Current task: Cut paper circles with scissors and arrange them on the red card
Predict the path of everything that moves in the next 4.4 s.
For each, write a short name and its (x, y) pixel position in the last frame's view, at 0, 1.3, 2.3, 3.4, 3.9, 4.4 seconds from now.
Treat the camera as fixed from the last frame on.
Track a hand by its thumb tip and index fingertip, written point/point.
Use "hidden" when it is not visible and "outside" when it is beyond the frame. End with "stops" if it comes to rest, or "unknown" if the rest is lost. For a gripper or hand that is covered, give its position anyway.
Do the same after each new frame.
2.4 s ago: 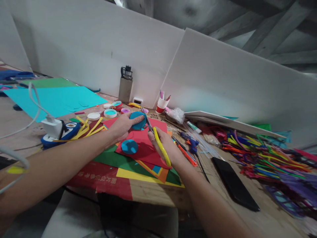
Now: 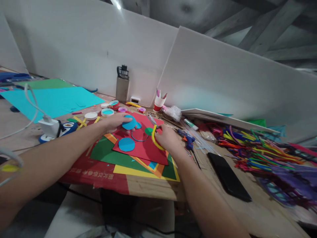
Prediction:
yellow and red handled scissors: (155, 132) hidden (168, 140) stops
blue paper circle: (129, 122) (132, 122) (138, 126) (139, 122) stops
small white lid with blue inside: hidden hidden (121, 124) (135, 122) (130, 119) hidden
left hand: (136, 120)/(133, 121) (137, 119)/(134, 118) (116, 121)/(116, 121) (136, 116)/(140, 119) (130, 112)/(132, 117) (141, 113)/(141, 119)
right hand: (155, 132)/(158, 128) (135, 135)/(140, 113) (136, 133)/(139, 122) (137, 128)/(141, 117) stops

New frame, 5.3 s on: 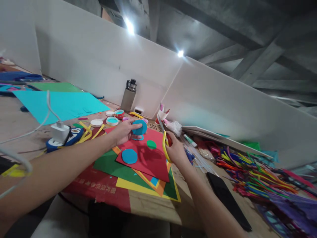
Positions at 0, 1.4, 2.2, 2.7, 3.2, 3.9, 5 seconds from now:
yellow and red handled scissors: (165, 138) (156, 146) (155, 147) (154, 148) (154, 149) (158, 144) (158, 147)
blue paper circle: (139, 127) (140, 131) (140, 133) (138, 133) (137, 133) (141, 128) (141, 131)
left hand: (143, 125)/(142, 123) (145, 130)/(143, 129) (147, 131)/(144, 133) (146, 133)/(143, 134) (145, 133)/(141, 134) (146, 127)/(142, 124) (147, 129)/(146, 128)
right hand: (163, 142)/(162, 132) (148, 144)/(148, 146) (148, 147)/(148, 149) (147, 146)/(146, 148) (147, 148)/(147, 150) (150, 142)/(149, 143) (150, 143)/(150, 146)

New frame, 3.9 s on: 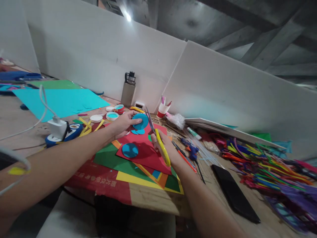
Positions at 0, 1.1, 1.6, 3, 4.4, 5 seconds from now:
yellow and red handled scissors: (158, 137) (157, 139) (158, 139) (158, 137) (161, 131) (166, 133)
blue paper circle: (140, 121) (140, 124) (139, 125) (141, 126) (143, 122) (150, 130)
left hand: (145, 120)/(141, 117) (146, 121)/(145, 121) (147, 124)/(145, 123) (145, 123)/(142, 120) (147, 125)/(143, 122) (154, 129)/(151, 124)
right hand: (150, 135)/(149, 136) (149, 135)/(150, 139) (149, 136)/(149, 140) (151, 134)/(150, 137) (157, 128)/(152, 131) (152, 132)/(156, 126)

